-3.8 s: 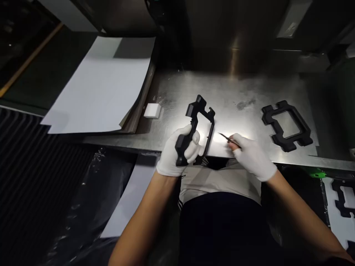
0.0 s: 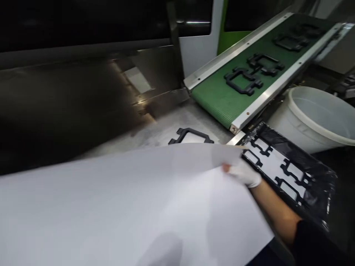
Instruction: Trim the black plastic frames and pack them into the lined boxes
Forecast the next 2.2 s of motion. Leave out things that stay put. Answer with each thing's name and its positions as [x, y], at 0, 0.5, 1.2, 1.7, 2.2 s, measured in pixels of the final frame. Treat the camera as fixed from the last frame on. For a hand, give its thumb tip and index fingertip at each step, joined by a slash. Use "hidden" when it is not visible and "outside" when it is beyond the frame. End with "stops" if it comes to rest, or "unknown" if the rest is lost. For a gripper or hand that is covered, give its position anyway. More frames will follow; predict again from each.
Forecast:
black plastic frame: hidden [157, 173] [163, 176] [149, 191] [273, 152]
white paper sheet: [128, 207] [293, 172] [279, 158] stops
right hand: [203, 176]/[199, 169] [331, 181]/[338, 191] [243, 163]/[239, 161] [170, 205]/[175, 195] [275, 159]/[278, 157]

